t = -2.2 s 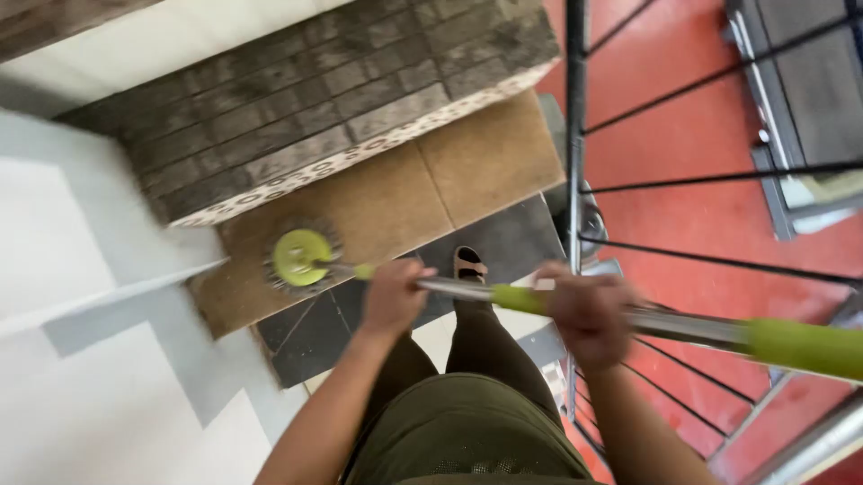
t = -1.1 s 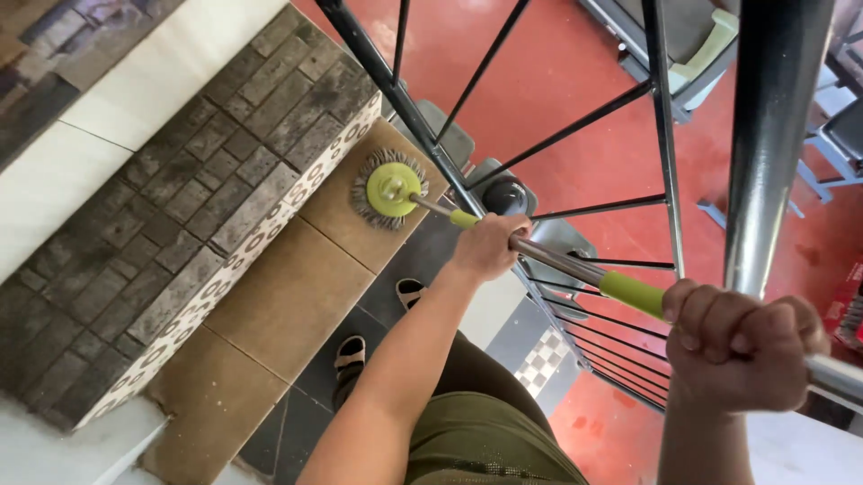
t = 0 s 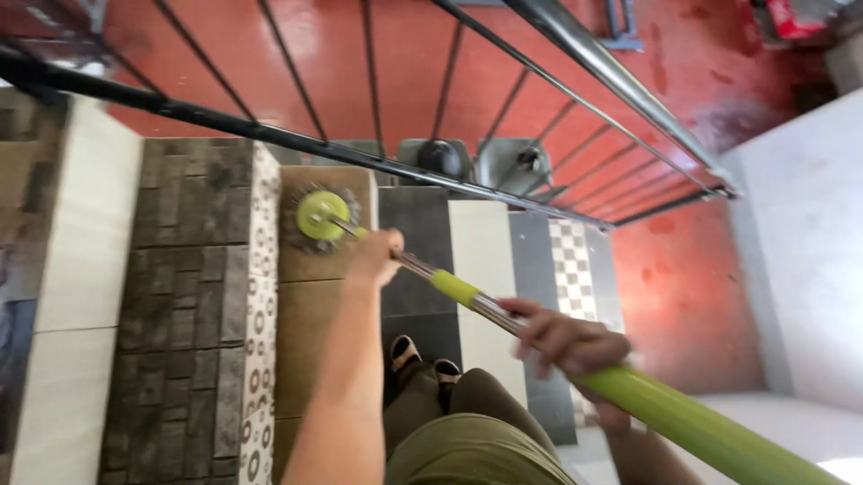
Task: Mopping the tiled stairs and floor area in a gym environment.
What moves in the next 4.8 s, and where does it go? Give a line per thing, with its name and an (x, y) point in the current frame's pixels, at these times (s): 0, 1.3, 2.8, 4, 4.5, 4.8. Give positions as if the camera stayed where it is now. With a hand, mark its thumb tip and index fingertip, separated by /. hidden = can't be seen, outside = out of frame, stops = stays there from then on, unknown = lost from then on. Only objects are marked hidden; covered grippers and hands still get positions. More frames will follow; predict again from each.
green spin mop with steel handle: (418, 267) (356, 482) outside (367, 459) outside outside
left hand: (395, 265)/(398, 256) (431, 439)/(418, 462) (407, 457)/outside (425, 414)/(410, 431) (413, 442)/(399, 469) (421, 465)/outside
right hand: (585, 417)/(574, 369) outside outside outside outside outside

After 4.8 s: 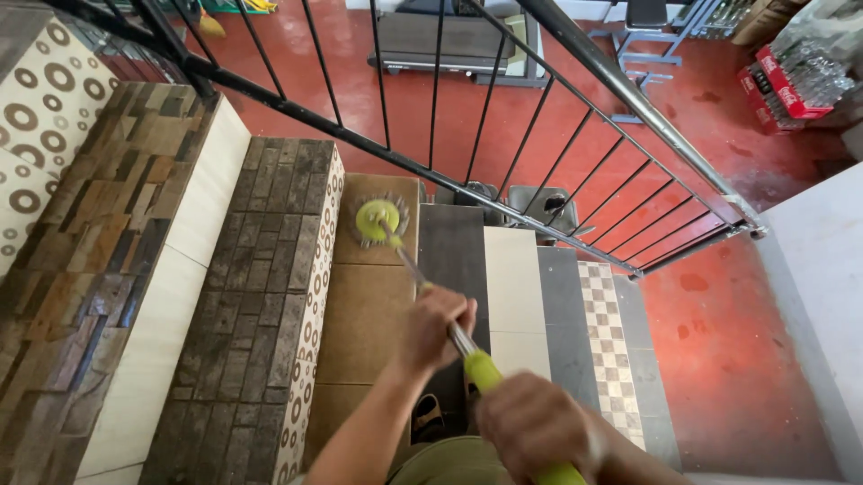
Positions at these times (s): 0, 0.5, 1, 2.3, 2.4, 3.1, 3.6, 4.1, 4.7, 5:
green spin mop with steel handle: (425, 286) (402, 285) (386, 296) (399, 260) (401, 266) (412, 282) (447, 254) (567, 249) (596, 246) (587, 230)
left hand: (471, 302)/(460, 324) (441, 300)/(429, 314) (426, 307)/(411, 323) (446, 270)/(432, 283) (447, 280)/(437, 294) (457, 298)/(441, 316) (482, 275)/(470, 281) (588, 274)/(578, 287) (587, 255)/(567, 259) (587, 231)/(574, 228)
right hand: outside/(529, 477) (445, 466)/(480, 459) outside/(435, 482) (437, 399)/(468, 395) (441, 415)/(467, 419) (448, 469)/(490, 458) (493, 394)/(520, 399) (708, 374)/(730, 384) (662, 261)/(667, 267) (682, 185)/(691, 177)

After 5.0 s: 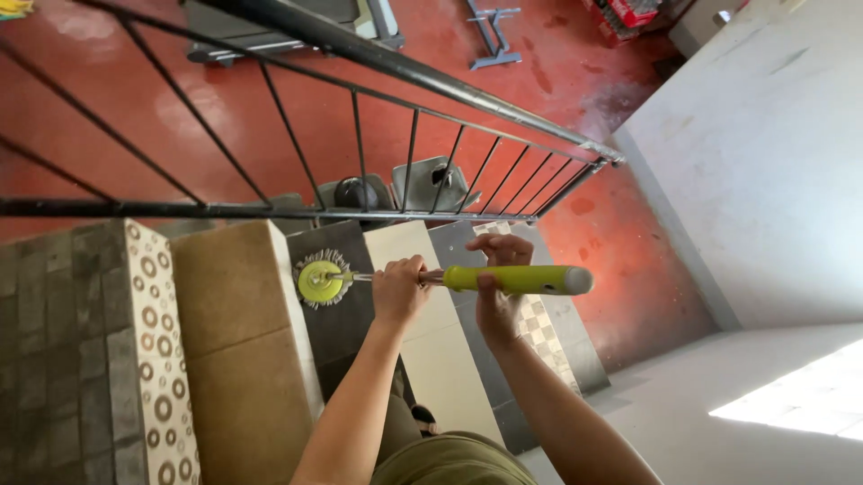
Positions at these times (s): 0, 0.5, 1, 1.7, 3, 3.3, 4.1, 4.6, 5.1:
green spin mop with steel handle: (434, 278) (401, 217) (392, 173) (399, 206) (374, 208) (371, 197) (384, 362) (394, 187) (373, 273)
left hand: (436, 278)/(420, 280) (410, 236)/(399, 230) (391, 198)/(382, 198) (401, 220)/(396, 222) (385, 217)/(374, 217) (375, 209)/(374, 218) (386, 371)/(393, 381) (396, 195)/(392, 205) (374, 278)/(382, 291)
right hand: (480, 281)/(498, 245) (414, 180)/(418, 186) (408, 115)/(416, 134) (431, 128)/(442, 142) (380, 111)/(390, 128) (370, 104)/(387, 113) (365, 299)/(387, 301) (411, 104)/(427, 121) (362, 192)/(378, 198)

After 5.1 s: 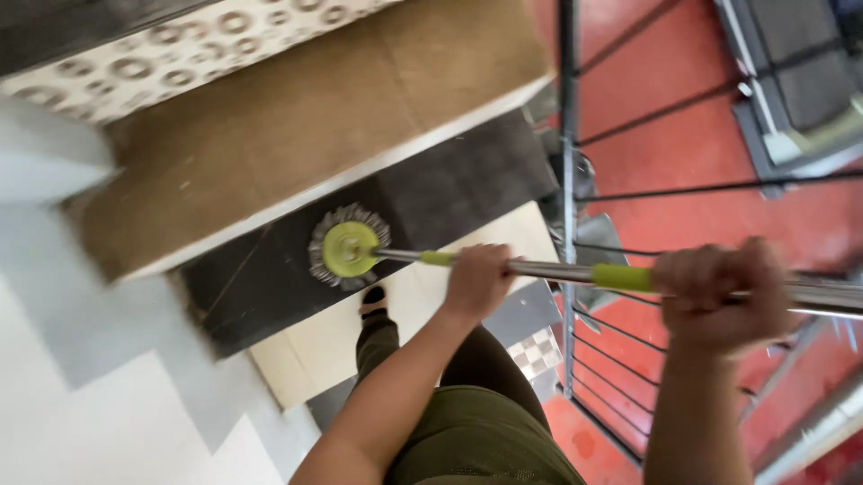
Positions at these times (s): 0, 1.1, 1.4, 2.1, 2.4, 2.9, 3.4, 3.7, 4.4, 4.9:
green spin mop with steel handle: (546, 269) (653, 295) (636, 329) (452, 462) outside outside outside outside outside (364, 472)
left hand: (523, 261)/(504, 274) (602, 274)/(595, 275) (573, 285)/(577, 275) outside outside outside outside outside outside (375, 478)/(343, 480)
right hand: (754, 255)/(742, 287) outside outside outside outside outside outside outside outside outside

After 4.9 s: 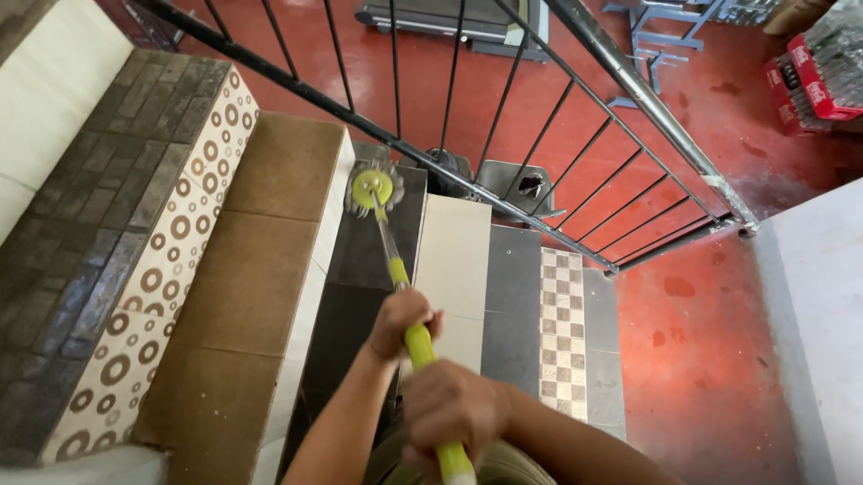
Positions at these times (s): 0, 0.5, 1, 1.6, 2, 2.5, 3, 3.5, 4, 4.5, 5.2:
green spin mop with steel handle: (398, 273) (426, 284) (452, 300) (465, 295) (481, 264) (554, 333) (517, 338) (490, 264) (538, 324) (526, 272) (561, 298)
left hand: (442, 311)/(425, 327) (476, 325)/(461, 340) (511, 340)/(490, 359) (516, 332)/(498, 349) (528, 297)/(506, 313) (605, 375)/(577, 389) (545, 368)/(522, 381) (504, 311)/(490, 308) (561, 392)/(545, 387) (529, 334)/(520, 325) (572, 352)/(561, 352)
right hand: (416, 457)/(444, 447) (477, 466)/(512, 458) (517, 471)/(543, 466) (517, 468)/(548, 472) (535, 428)/(561, 432) outside outside (479, 377)/(509, 392) outside (524, 387)/(548, 407) (619, 425)/(628, 434)

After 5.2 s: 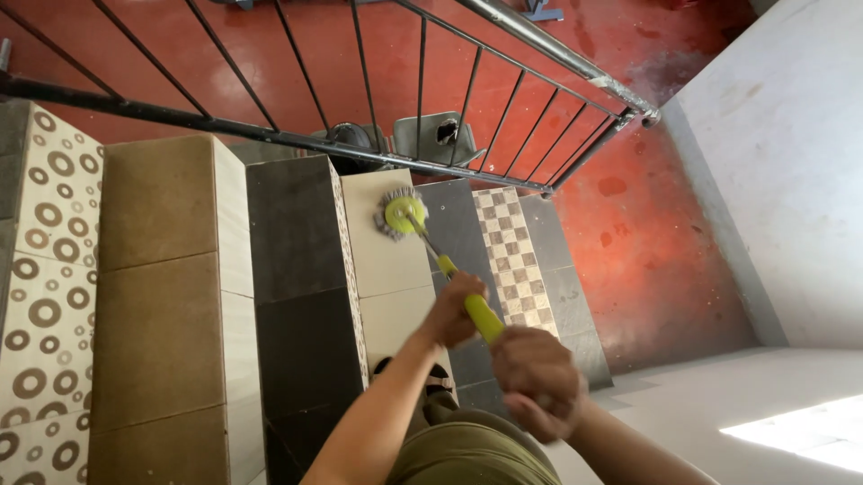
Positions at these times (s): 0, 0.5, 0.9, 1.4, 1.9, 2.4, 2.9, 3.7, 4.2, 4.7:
green spin mop with steel handle: (448, 267) (435, 296) (436, 258) (443, 165) (463, 126) (457, 113) (497, 122) (431, 266) (429, 160) (426, 129)
left hand: (490, 307)/(478, 312) (499, 330)/(484, 339) (476, 285)/(471, 293) (487, 178)/(481, 178) (462, 153)/(455, 135) (443, 144)/(434, 140) (471, 157)/(461, 159) (435, 308)/(431, 315) (424, 215)/(421, 214) (423, 185)/(418, 193)
right hand: (500, 402)/(514, 405) (549, 431)/(568, 440) (532, 345)/(540, 362) (504, 177)/(526, 134) (493, 87)/(506, 84) (514, 53)/(523, 53) (567, 49)/(573, 59) (427, 194)/(426, 196) (430, 68)/(436, 75) (428, 27)/(439, 44)

